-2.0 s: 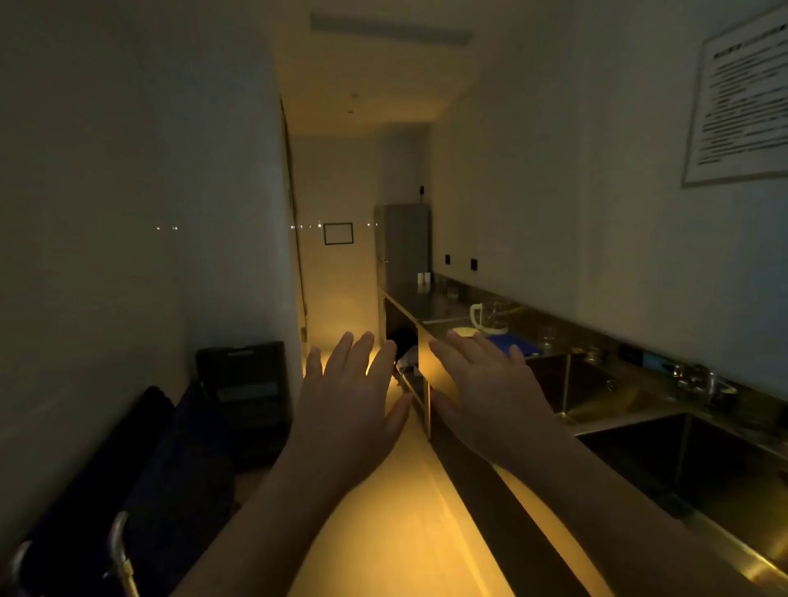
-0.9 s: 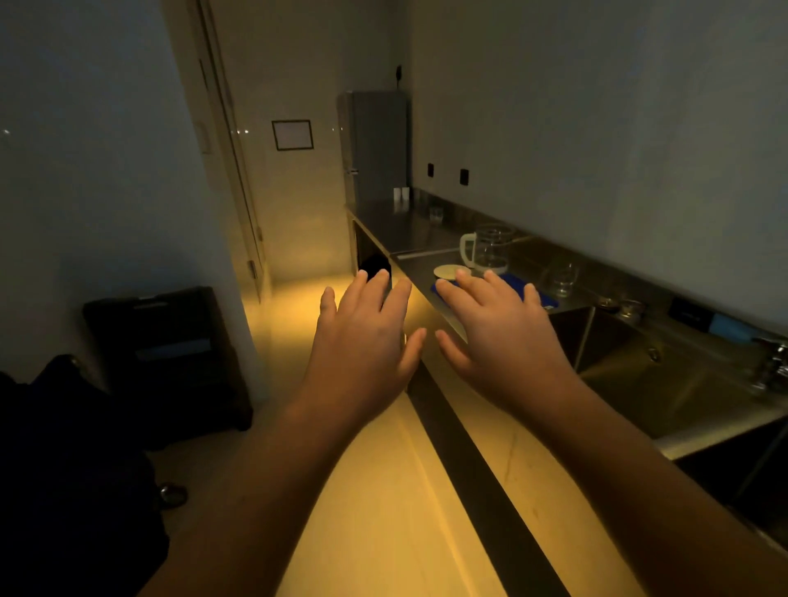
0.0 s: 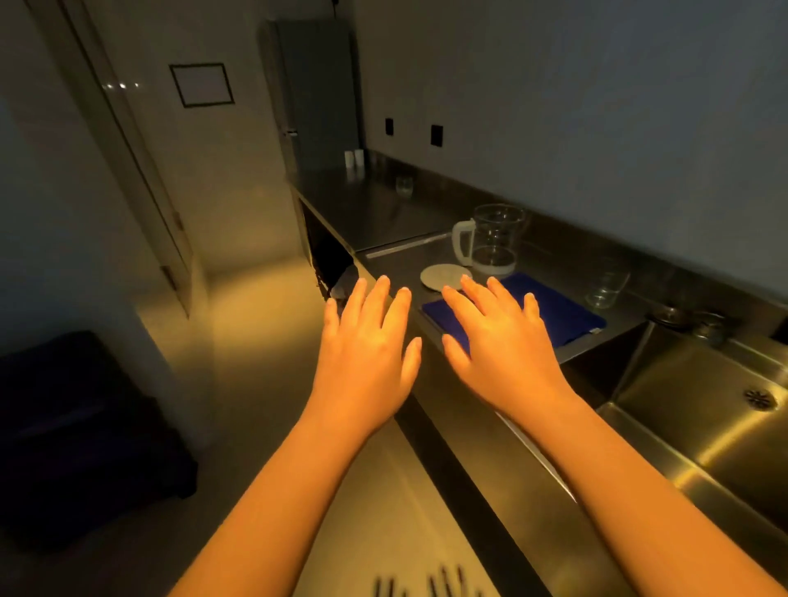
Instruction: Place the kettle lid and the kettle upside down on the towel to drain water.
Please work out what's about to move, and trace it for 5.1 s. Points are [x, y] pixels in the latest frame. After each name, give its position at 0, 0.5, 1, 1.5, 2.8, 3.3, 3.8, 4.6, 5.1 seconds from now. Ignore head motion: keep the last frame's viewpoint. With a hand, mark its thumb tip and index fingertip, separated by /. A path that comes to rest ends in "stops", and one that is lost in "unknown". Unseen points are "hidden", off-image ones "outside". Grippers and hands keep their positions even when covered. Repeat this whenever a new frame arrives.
round cream kettle lid: [445, 277] [445, 277] [445, 277] [445, 277] [445, 277] [445, 277] [446, 278] [488, 284] [514, 289]
left hand: [406, 354]/[395, 300] [431, 291]/[426, 255] [385, 268]/[386, 242] [409, 261]/[416, 241] [427, 264]/[441, 250] [435, 261]/[447, 259] [438, 267]/[451, 261] [469, 285]/[486, 273] [492, 292]/[508, 282]
right hand: [439, 325]/[442, 268] [451, 273]/[454, 240] [402, 251]/[412, 228] [422, 266]/[435, 246] [440, 259]/[458, 255] [443, 273]/[460, 272] [443, 276]/[454, 280] [486, 282]/[503, 282] [510, 286]/[525, 288]

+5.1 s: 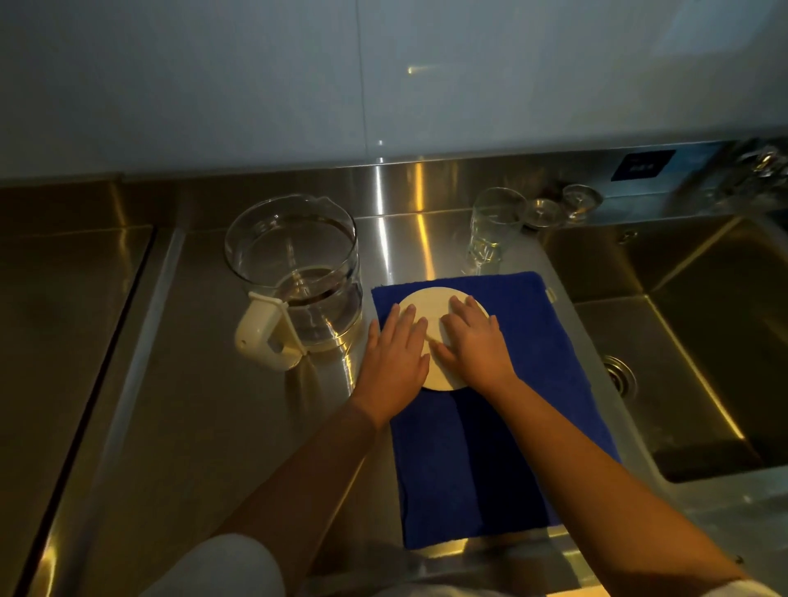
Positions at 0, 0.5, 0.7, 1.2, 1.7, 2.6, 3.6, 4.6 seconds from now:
round cream kettle lid: [440, 337] [431, 316] stops
glass kettle with cream handle and base: [299, 279] [299, 279] [299, 279] [299, 279] [299, 279] [299, 279] [306, 276] [403, 277]
left hand: [418, 371]/[414, 333] [422, 327]/[412, 290] [421, 329]/[411, 292] [405, 361]/[395, 321] [343, 408]/[341, 366] [222, 420]/[222, 372] [224, 390]/[229, 340] [386, 374]/[405, 313]
right hand: [434, 339]/[442, 318] [424, 316]/[433, 297] [427, 318]/[434, 295] [421, 345]/[430, 308] [351, 374]/[363, 332] [249, 355]/[269, 332] [249, 319]/[255, 318] [386, 357]/[375, 365]

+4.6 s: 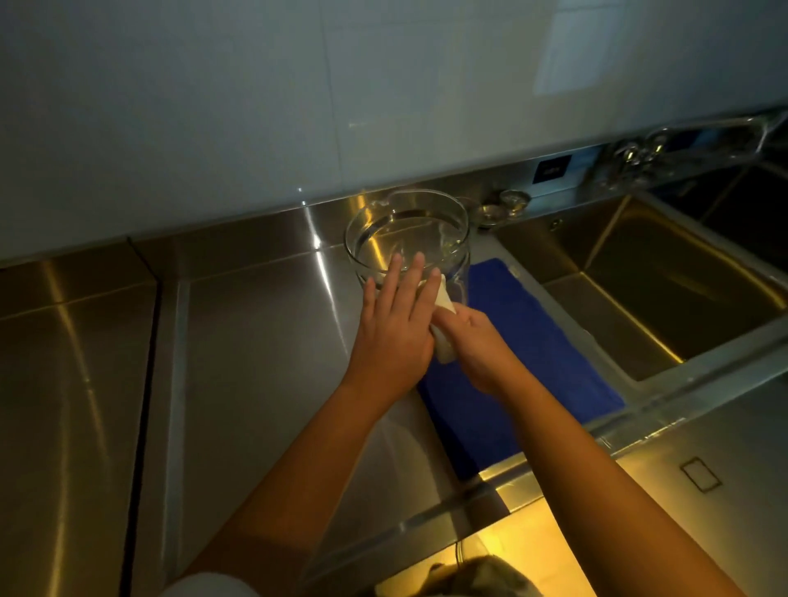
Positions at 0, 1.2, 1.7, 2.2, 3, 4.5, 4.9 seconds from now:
glass kettle with cream handle and base: [412, 259] [579, 303] [566, 310] [553, 321] [531, 326] [527, 330] [526, 322]
left hand: [429, 313]/[431, 269] [578, 376]/[596, 318] [554, 372]/[567, 318] [516, 400]/[536, 329] [509, 380]/[511, 314] [481, 408]/[491, 340] [476, 405]/[506, 338]
right hand: [424, 304]/[413, 318] [602, 354]/[622, 369] [567, 364]/[594, 375] [542, 383]/[555, 386] [510, 381]/[520, 368] [589, 348]/[559, 341] [593, 343]/[560, 326]

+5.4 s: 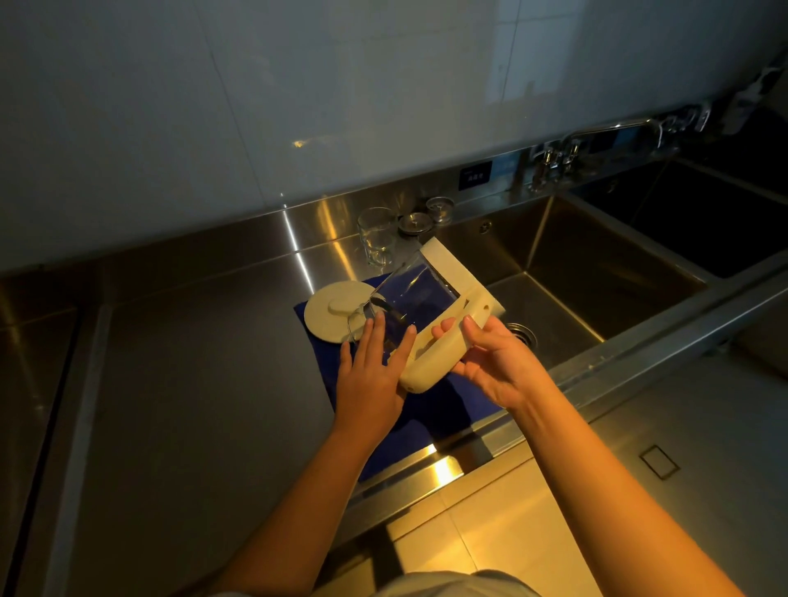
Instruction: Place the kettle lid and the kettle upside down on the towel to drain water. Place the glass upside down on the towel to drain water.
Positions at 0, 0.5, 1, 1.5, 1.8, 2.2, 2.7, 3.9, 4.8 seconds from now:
glass kettle with cream handle and base: [425, 310] [405, 321] [385, 329] [386, 339] stops
left hand: [401, 406]/[404, 330] [403, 397]/[367, 316] [379, 381]/[332, 311] [382, 374]/[330, 310] [379, 373]/[345, 306] [390, 367]/[371, 300] [377, 373]/[367, 309] [465, 348]/[467, 295] [562, 294]/[553, 249]
right hand: [460, 319]/[452, 301] [410, 359]/[408, 328] [394, 387]/[389, 356] [394, 398]/[390, 368] [415, 395]/[423, 353] [405, 369]/[407, 279] [386, 371]/[396, 297] [480, 371]/[482, 314] [567, 310]/[559, 265]

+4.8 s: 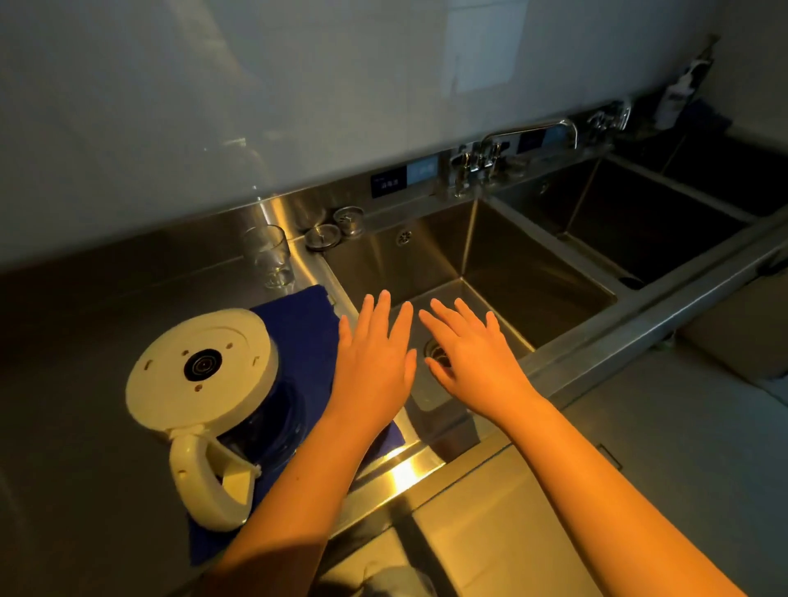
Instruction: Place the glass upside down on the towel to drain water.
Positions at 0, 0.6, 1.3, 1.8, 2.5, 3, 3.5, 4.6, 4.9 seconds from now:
clear drinking glass: [270, 257] [270, 257] [270, 257] [270, 257] [270, 257] [270, 257] [268, 254] [301, 258] [312, 271]
left hand: [414, 339]/[405, 286] [363, 293]/[345, 250] [350, 304]/[328, 273] [312, 297]/[288, 269] [279, 275]/[252, 248] [282, 296]/[250, 271] [280, 290]/[249, 265] [279, 289]/[274, 294] [279, 299]/[300, 295]
right hand: [423, 356]/[417, 302] [368, 306]/[356, 263] [363, 278]/[343, 249] [322, 261]/[306, 232] [287, 260]/[279, 226] [267, 267]/[269, 222] [256, 265]/[270, 225] [296, 271]/[302, 228] [309, 288]/[309, 239]

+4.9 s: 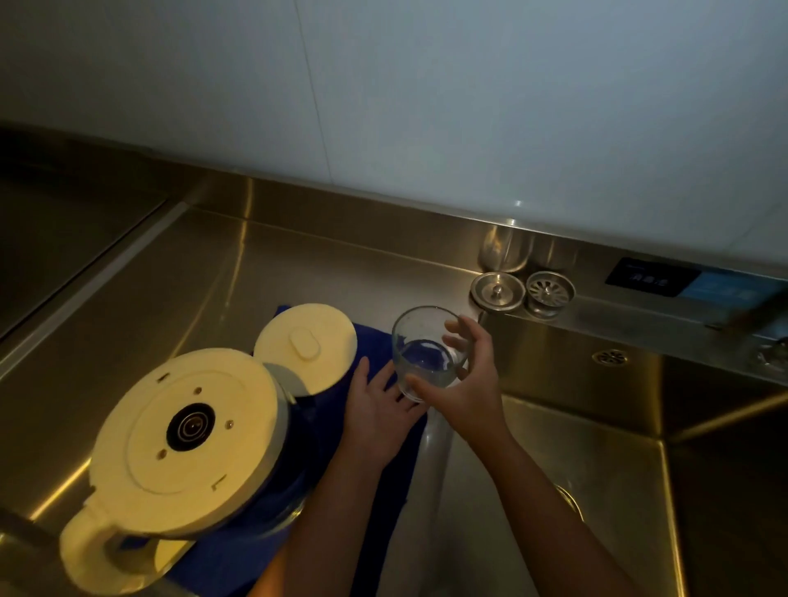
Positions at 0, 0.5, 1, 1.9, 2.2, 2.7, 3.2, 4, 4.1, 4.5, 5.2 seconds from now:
clear drinking glass: [430, 352] [434, 404] [426, 419] [400, 419] [387, 421] [376, 420] [356, 406] [363, 418] stops
left hand: [373, 355]/[407, 358] [389, 388]/[424, 392] [375, 401]/[419, 406] [340, 430]/[381, 429] [338, 431]/[378, 429] [339, 427]/[375, 423] [339, 423]/[369, 413] [386, 442]/[370, 382] [386, 440]/[377, 378] [387, 440]/[381, 376] [369, 429]/[370, 363]
right hand: [404, 378]/[452, 315] [405, 446]/[444, 366] [405, 447]/[438, 385] [402, 438]/[426, 366] [394, 434]/[421, 366] [382, 422]/[413, 356] [359, 408]/[383, 347] [399, 445]/[393, 377] [407, 449]/[399, 381] [390, 445]/[391, 375] [375, 442]/[384, 366]

